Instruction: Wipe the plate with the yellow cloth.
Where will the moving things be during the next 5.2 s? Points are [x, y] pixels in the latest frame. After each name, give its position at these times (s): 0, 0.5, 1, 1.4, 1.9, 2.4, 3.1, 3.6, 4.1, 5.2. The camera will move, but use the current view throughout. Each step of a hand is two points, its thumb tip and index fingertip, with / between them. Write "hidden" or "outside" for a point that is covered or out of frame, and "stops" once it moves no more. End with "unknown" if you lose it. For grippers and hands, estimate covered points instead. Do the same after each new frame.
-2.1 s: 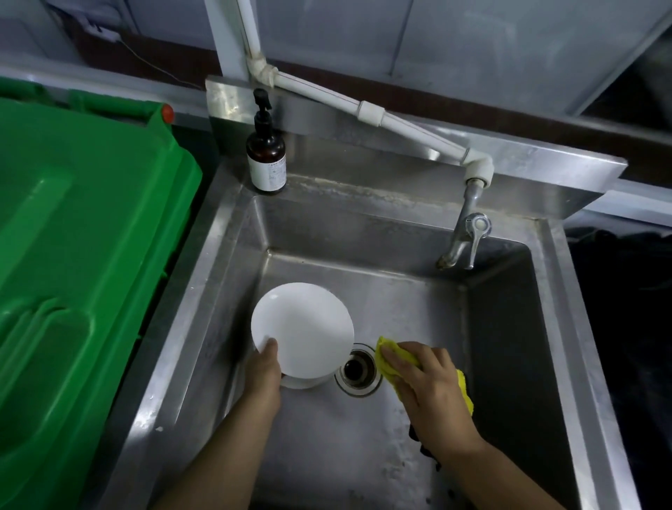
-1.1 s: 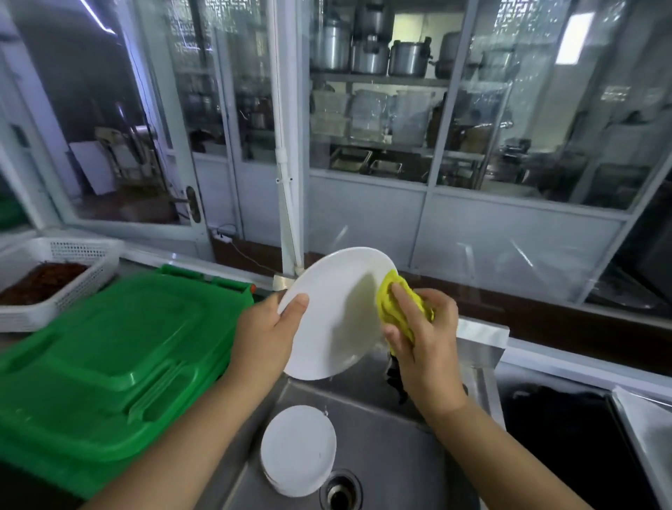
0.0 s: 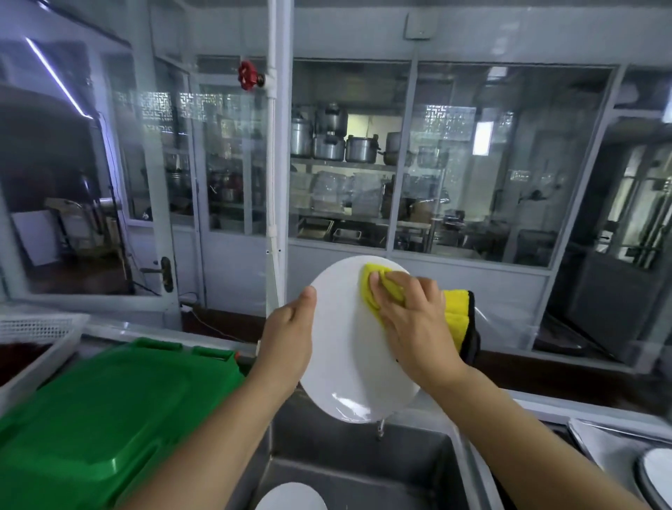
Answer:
white round plate: [360, 339] [363, 318] [381, 356] [382, 343] [390, 359] [390, 338] [372, 315] [391, 312] [361, 304] [372, 320]
yellow and black cloth: [423, 308] [400, 339] [415, 296] [432, 309] [446, 300] [446, 312] [454, 328] [413, 332] [442, 354] [435, 342]
left hand: [308, 282]/[314, 319] [306, 264]/[319, 305] [343, 291]/[343, 334] [346, 321]/[355, 327] [367, 291]/[366, 316] [364, 302]/[373, 304] [328, 271]/[349, 285] [338, 262]/[358, 287] [297, 261]/[324, 276] [339, 302]/[332, 307]
right hand: [387, 312]/[376, 275] [348, 349]/[333, 320] [362, 282]/[358, 246] [426, 277]/[428, 254] [396, 281]/[392, 255] [446, 286]/[452, 259] [426, 314]/[452, 279] [346, 328]/[346, 283] [405, 355]/[393, 324] [419, 316]/[423, 325]

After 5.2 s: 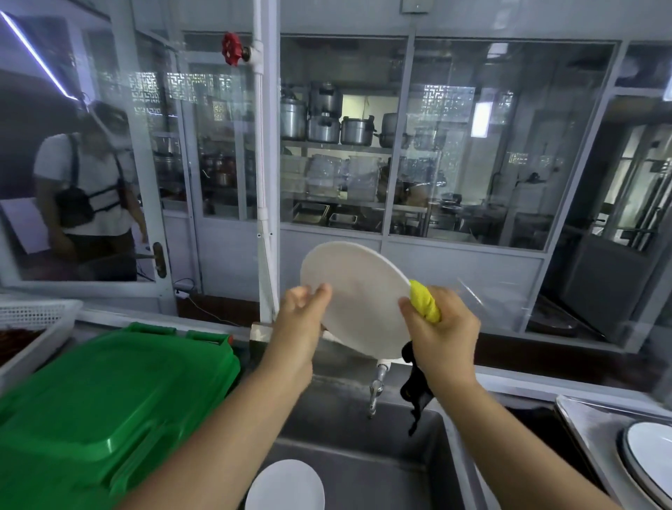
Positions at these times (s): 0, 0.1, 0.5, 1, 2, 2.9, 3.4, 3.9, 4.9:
white round plate: [359, 300] [352, 308] [350, 314] [359, 327] [359, 330] [368, 300] [371, 330] stops
yellow and black cloth: [422, 321] [399, 327] [394, 366] [404, 318] [411, 332] [415, 333] [439, 327] [427, 301] [408, 283]
left hand: [326, 282]/[320, 288] [338, 272]/[344, 289] [307, 296]/[315, 302] [327, 291]/[332, 292] [326, 287]/[329, 289] [351, 279]/[350, 270] [367, 292]/[365, 290] [370, 293]/[365, 287] [370, 291]/[373, 292]
right hand: [406, 296]/[410, 304] [388, 307]/[391, 313] [355, 369]/[360, 340] [353, 317]/[354, 287] [400, 331]/[373, 320] [423, 287]/[421, 271] [408, 311]/[431, 271] [394, 294]/[410, 243] [396, 270]/[387, 237]

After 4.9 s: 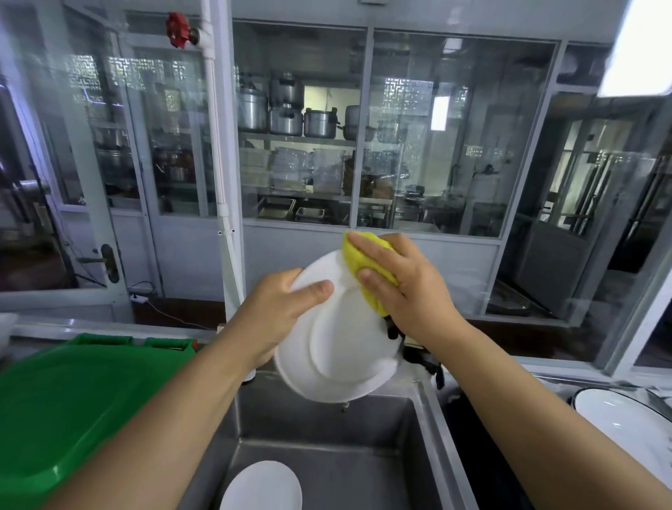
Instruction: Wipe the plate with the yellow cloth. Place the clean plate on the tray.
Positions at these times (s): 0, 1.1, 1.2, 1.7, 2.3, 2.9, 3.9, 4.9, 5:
white round plate: [339, 326] [325, 276] [324, 281] [329, 307] [384, 371] [639, 490] outside outside outside
yellow and black cloth: [374, 277] [374, 332] [385, 330] [358, 321] [522, 422] outside outside outside outside
left hand: [335, 287]/[339, 287] [274, 263]/[286, 264] [273, 264]/[281, 263] [290, 270]/[301, 276] [349, 328]/[356, 324] [612, 444]/[627, 451] outside outside outside
right hand: [361, 264]/[351, 230] [340, 340]/[320, 314] [358, 329]/[346, 298] [321, 330]/[310, 300] [511, 423]/[500, 380] outside outside outside outside

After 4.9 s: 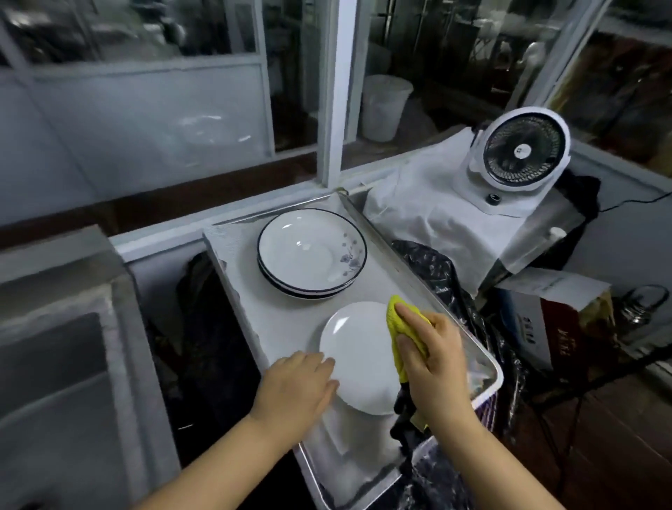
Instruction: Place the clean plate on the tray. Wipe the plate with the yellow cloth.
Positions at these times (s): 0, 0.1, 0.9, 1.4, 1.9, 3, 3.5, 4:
yellow and black cloth: [404, 344] [351, 337] outside outside outside outside hidden hidden
left hand: [334, 383]/[326, 376] [278, 376]/[278, 372] outside outside outside unknown
right hand: [398, 339]/[398, 305] [348, 329]/[337, 297] outside outside outside outside unknown

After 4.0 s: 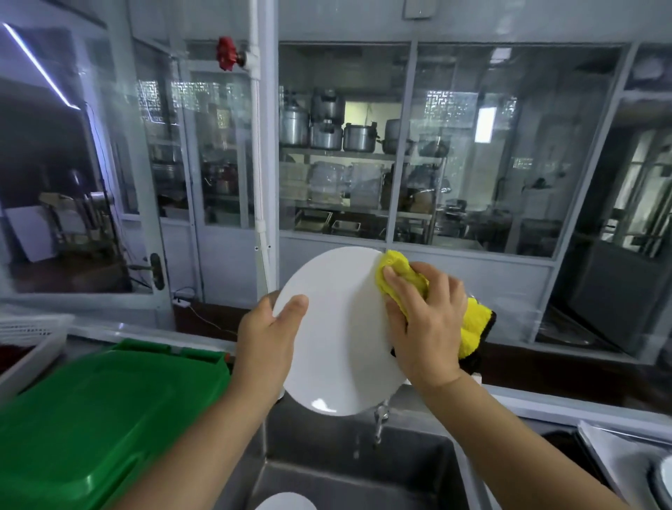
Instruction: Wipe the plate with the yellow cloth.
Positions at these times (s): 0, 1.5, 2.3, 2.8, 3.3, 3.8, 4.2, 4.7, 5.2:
white round plate: [342, 330] [357, 331] [376, 341] [374, 366] [374, 360] [380, 350] [373, 337] [394, 364] [375, 324]
yellow and black cloth: [433, 305] [415, 317] [430, 314] [428, 336] [431, 327] [444, 334] [416, 382] [428, 314] [453, 343]
left hand: [299, 292]/[309, 301] [315, 299]/[331, 310] [347, 291]/[341, 327] [356, 304]/[364, 323] [345, 301]/[327, 345] [320, 298]/[341, 313] [307, 286]/[329, 304] [346, 300]/[366, 318] [311, 276]/[331, 287]
right hand: [393, 290]/[390, 271] [405, 286]/[421, 255] [420, 280]/[427, 254] [415, 307]/[421, 281] [415, 305]/[422, 269] [385, 311]/[413, 268] [357, 401]/[337, 356] [359, 320]/[356, 273] [405, 331]/[422, 281]

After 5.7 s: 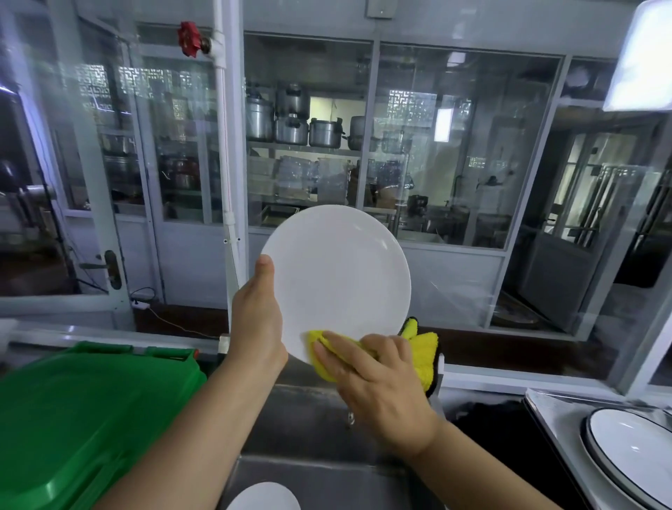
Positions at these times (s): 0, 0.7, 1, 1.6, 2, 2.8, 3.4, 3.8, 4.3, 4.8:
white round plate: [335, 287] [334, 301] [340, 304] [342, 311] [339, 318] [337, 333] [345, 355] [352, 342] [365, 318] [364, 338]
yellow and black cloth: [383, 356] [409, 325] [410, 340] [388, 353] [411, 323] [391, 316] [362, 288] [400, 333] [425, 341] [414, 295]
left hand: [260, 252]/[286, 267] [260, 254]/[286, 267] [283, 262]/[275, 264] [319, 292]/[318, 291] [306, 284]/[309, 282] [311, 297]/[310, 290] [353, 311]/[347, 316] [347, 313]/[331, 327] [349, 328]/[347, 298] [377, 307]/[354, 312]
right hand: [341, 368]/[317, 339] [389, 287]/[388, 268] [388, 301]/[390, 289] [347, 354]/[344, 322] [374, 311]/[383, 282] [358, 317]/[344, 286] [354, 282]/[345, 254] [402, 279]/[386, 273] [407, 312]/[419, 288] [375, 301]/[392, 250]

